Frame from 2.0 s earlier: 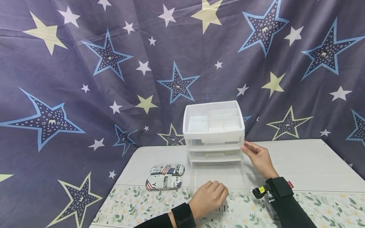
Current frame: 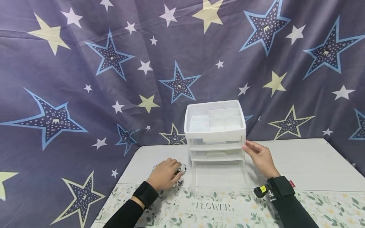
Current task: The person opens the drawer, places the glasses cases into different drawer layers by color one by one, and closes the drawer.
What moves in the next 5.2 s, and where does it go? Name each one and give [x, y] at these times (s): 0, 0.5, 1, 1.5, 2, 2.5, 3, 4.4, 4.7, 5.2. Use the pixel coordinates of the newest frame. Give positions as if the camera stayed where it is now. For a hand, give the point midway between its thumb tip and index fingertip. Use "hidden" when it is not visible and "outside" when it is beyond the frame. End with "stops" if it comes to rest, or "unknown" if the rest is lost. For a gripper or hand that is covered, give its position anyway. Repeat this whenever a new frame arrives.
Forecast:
newspaper-print glasses case: [166, 181] [166, 181] [167, 181] [167, 181] [171, 172] [178, 166] [189, 160] [212, 164] [215, 167] [217, 173]
left hand: [175, 168] [166, 179] [163, 180] [163, 180] [166, 173] [173, 167] [184, 160] [206, 165] [209, 167] [211, 172]

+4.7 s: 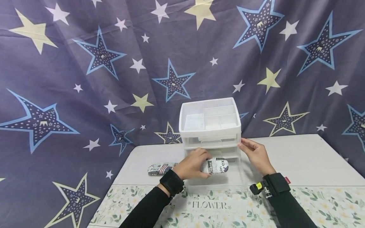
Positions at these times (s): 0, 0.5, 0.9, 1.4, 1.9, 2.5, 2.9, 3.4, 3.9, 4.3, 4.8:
newspaper-print glasses case: [210, 167] [212, 172] [212, 176] [212, 176] [212, 177] [212, 177] [211, 175] [210, 169] stops
left hand: [204, 166] [207, 171] [207, 174] [207, 175] [206, 176] [198, 180] [197, 178] [197, 173] [197, 171] [198, 172] [202, 172]

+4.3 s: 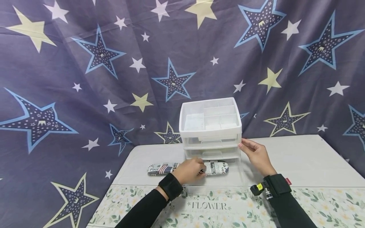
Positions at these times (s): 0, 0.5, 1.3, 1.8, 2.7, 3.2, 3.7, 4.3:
left hand: [198, 172] [202, 172] [213, 187] [201, 180] [170, 168] [165, 168] [163, 169] [162, 169]

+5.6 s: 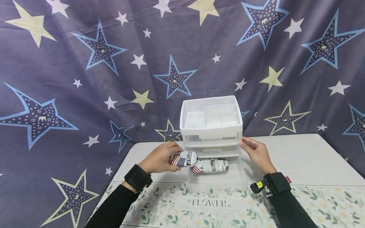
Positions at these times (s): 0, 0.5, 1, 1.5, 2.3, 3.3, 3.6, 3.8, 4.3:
newspaper-print glasses case: [179, 159] [197, 164] [211, 167] [216, 169] [219, 175] [215, 171] stops
left hand: [176, 160] [193, 164] [206, 168] [211, 171] [210, 172] [213, 181] [214, 186] [213, 187] [213, 184]

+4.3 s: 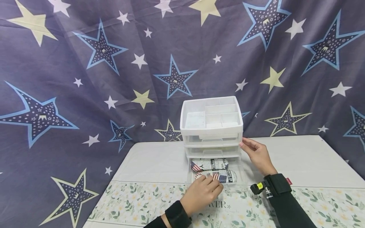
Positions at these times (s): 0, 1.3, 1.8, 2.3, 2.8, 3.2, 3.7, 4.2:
clear plastic drawer: [216, 175] [216, 175] [215, 173] [215, 169] [214, 167] [214, 165] [214, 163] [214, 161]
left hand: [213, 184] [212, 183] [210, 180] [209, 174] [208, 170] [209, 166] [209, 162] [209, 161]

